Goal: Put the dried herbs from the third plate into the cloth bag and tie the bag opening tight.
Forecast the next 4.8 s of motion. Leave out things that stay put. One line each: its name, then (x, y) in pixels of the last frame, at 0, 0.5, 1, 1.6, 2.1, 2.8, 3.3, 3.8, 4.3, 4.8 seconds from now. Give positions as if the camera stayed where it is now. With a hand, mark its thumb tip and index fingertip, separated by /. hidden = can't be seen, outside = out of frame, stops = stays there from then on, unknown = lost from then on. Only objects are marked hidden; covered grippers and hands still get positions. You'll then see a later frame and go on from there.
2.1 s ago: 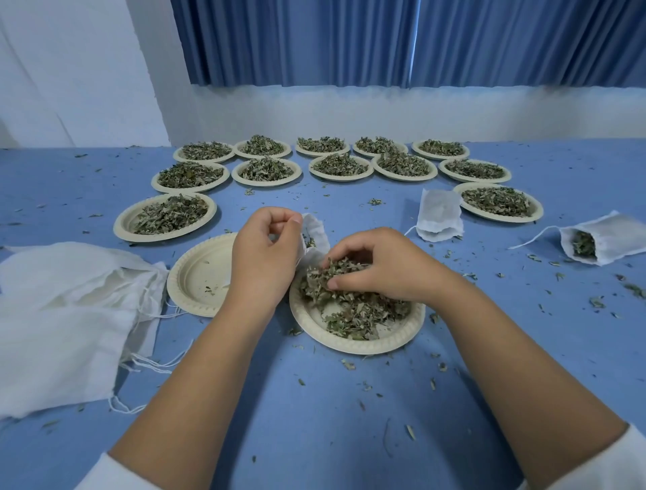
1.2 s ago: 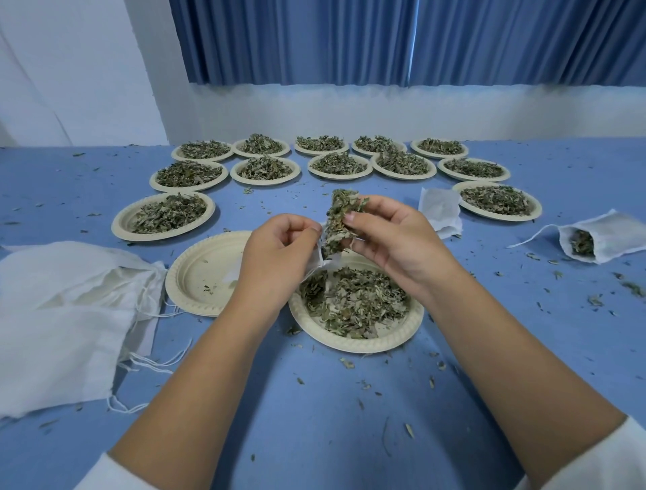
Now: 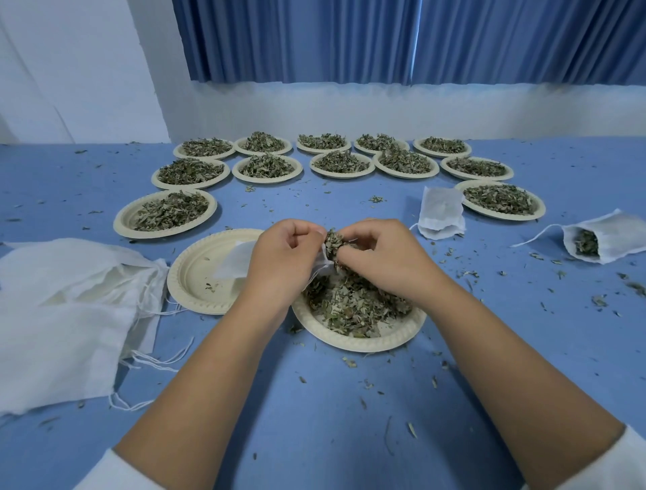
small white drawstring cloth bag: (283, 259) (276, 256) (282, 258) (326, 252) (320, 236) (326, 239) (307, 244) (312, 247) (319, 246) (313, 243)
clump of dried herbs: (336, 245) (333, 248) (328, 245) (340, 240) (356, 245) (332, 236) (341, 246) (343, 242) (339, 252) (345, 253)
left hand: (318, 228)/(323, 232) (323, 231)/(328, 233) (311, 226)/(318, 225) (325, 224)/(328, 222) (348, 248)/(345, 255) (315, 221)/(316, 238) (328, 231)/(325, 251) (327, 231)/(329, 251) (322, 228)/(320, 248) (329, 236)/(327, 254)
right hand: (334, 249)/(327, 248) (330, 252)/(327, 259) (331, 246)/(327, 236) (328, 243)/(321, 245) (343, 251)/(352, 241) (336, 235)/(330, 236) (329, 250)/(324, 245) (329, 253)/(333, 257) (326, 234)/(317, 241) (328, 233)/(320, 238)

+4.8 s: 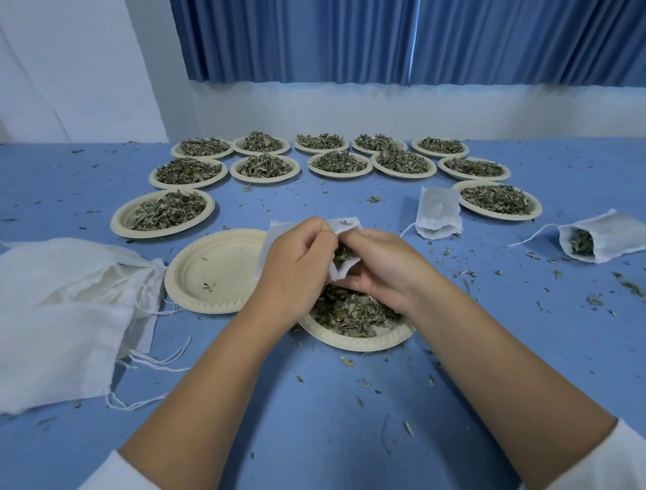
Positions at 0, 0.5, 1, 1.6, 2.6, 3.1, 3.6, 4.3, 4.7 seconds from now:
small white drawstring cloth bag: (311, 242) (308, 245) (330, 248) (319, 241) (312, 249) (311, 238) (316, 243) (312, 252) (310, 257)
clump of dried herbs: (342, 253) (337, 251) (333, 250) (313, 247) hidden hidden hidden hidden hidden
clump of dried herbs: hidden hidden hidden hidden (349, 289) (346, 262) (353, 225) (338, 228) (333, 239)
left hand: (327, 235)/(325, 254) (337, 240)/(335, 258) (317, 228)/(312, 249) (294, 221)/(292, 243) (308, 231)/(308, 248) (297, 222)/(296, 237) (312, 228)/(312, 237) stops
right hand: (326, 233)/(318, 238) (331, 249)/(328, 247) (328, 253)/(329, 239) (339, 262)/(344, 266) (344, 303)/(335, 284) (348, 270)/(343, 247) (353, 225)/(357, 210) (333, 231)/(338, 211) (328, 243)/(335, 232)

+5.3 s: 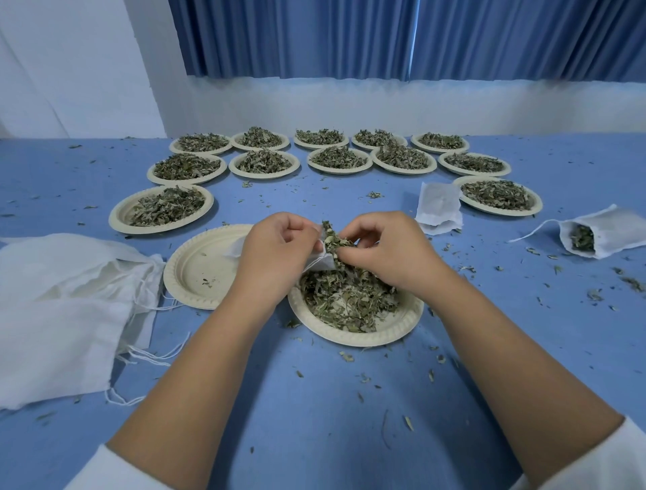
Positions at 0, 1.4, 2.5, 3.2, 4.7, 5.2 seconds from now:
small white drawstring cloth bag: (298, 253) (285, 256) (309, 243) (308, 243) (318, 244) (328, 242)
clump of dried herbs: (334, 242) (329, 242) (348, 254) (332, 236) (335, 246) hidden
left hand: (314, 226)/(319, 230) (313, 233)/(319, 234) (335, 235)/(337, 238) (319, 224)/(323, 228) (324, 224)/(329, 229) (316, 218)/(323, 224)
right hand: (335, 251)/(336, 242) (328, 245)/(327, 234) (334, 240)/(337, 251) (329, 243)/(339, 234) (327, 234)/(320, 244) (339, 223)/(337, 255)

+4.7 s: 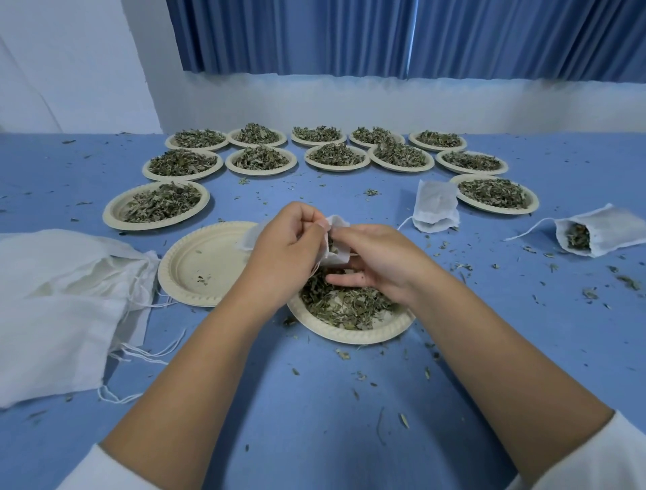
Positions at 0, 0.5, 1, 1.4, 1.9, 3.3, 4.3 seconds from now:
small white drawstring cloth bag: (315, 241) (325, 239) (312, 232) (309, 229) (307, 228) (306, 227) (277, 248)
clump of dried herbs: hidden hidden hidden (327, 276) (320, 276) (339, 265) (349, 244)
left hand: (320, 221)/(325, 226) (312, 215)/(320, 221) (293, 209)/(300, 214) (287, 204)/(293, 208) (288, 205)/(294, 210) (284, 204)/(291, 208) (328, 233)/(332, 236)
right hand: (323, 231)/(316, 241) (335, 220)/(334, 252) (327, 269)/(344, 263) (318, 285)/(318, 262) (292, 285)/(291, 282) (319, 274)/(310, 266) (334, 249)/(325, 236)

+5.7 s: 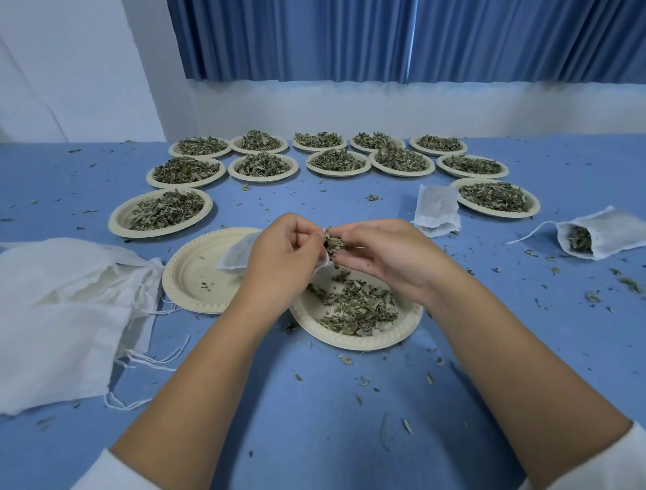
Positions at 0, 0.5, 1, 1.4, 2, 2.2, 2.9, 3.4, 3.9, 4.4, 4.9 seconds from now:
small white drawstring cloth bag: (278, 253) (284, 252) (295, 252) (310, 252) (320, 256) (320, 252) (303, 250) (314, 250) (312, 239) (312, 236) (292, 251)
clump of dried herbs: (335, 245) (332, 245) (326, 240) (331, 250) (342, 260) (329, 246) hidden hidden (312, 234) (310, 233) hidden
clump of dried herbs: hidden hidden hidden hidden hidden hidden hidden (358, 300) (352, 294) (355, 267) (335, 244)
left hand: (319, 231)/(323, 236) (323, 229)/(326, 233) (313, 228)/(319, 229) (321, 228)/(326, 230) (332, 241)/(338, 246) (316, 229)/(324, 231) (325, 237)/(332, 243) (316, 234)/(324, 236) (294, 221)/(302, 223) (292, 218)/(299, 221) (309, 226)/(315, 228)
right hand: (337, 239)/(327, 237) (329, 244)/(332, 241) (326, 247)/(331, 241) (321, 251)/(315, 246) (342, 252)/(343, 239) (334, 243)/(332, 228) (321, 256)/(320, 248) (328, 244)/(326, 244) (343, 314)/(326, 290) (339, 272)/(336, 261) (323, 241)/(330, 223)

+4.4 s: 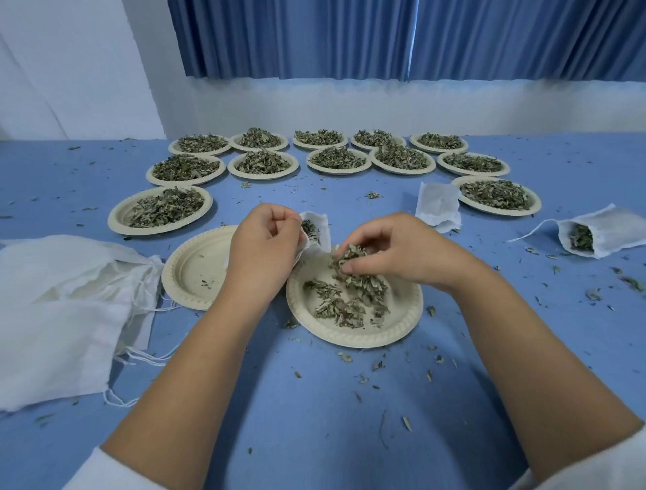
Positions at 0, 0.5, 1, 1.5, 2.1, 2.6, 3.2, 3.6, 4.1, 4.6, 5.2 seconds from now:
small white drawstring cloth bag: (312, 233) (291, 249) (280, 250) (275, 246) (279, 249) (301, 246) (302, 243) (314, 242) (308, 236) (301, 239) (301, 245)
clump of dried herbs: (355, 265) (335, 242) (336, 244) (346, 264) (337, 254) (341, 257) (350, 268) (329, 246) (324, 237) (330, 243) hidden
left hand: (292, 215)/(299, 218) (309, 223)/(315, 226) (316, 228)/(321, 230) (336, 237)/(339, 243) (318, 230)/(325, 230) (320, 231)/(328, 234) (339, 239)/(347, 245) (308, 224)/(316, 225) (307, 225)/(315, 224) (315, 227)/(322, 228) (329, 235)/(337, 239)
right hand: (339, 270)/(336, 259) (323, 238)/(329, 220) (336, 244)/(322, 227) (336, 244)/(338, 240) (327, 244)/(340, 236) (326, 239)/(321, 254) (347, 246)/(344, 249) (330, 230)/(339, 247) (338, 243)/(335, 239) (327, 239)/(335, 230) (328, 257)/(318, 256)

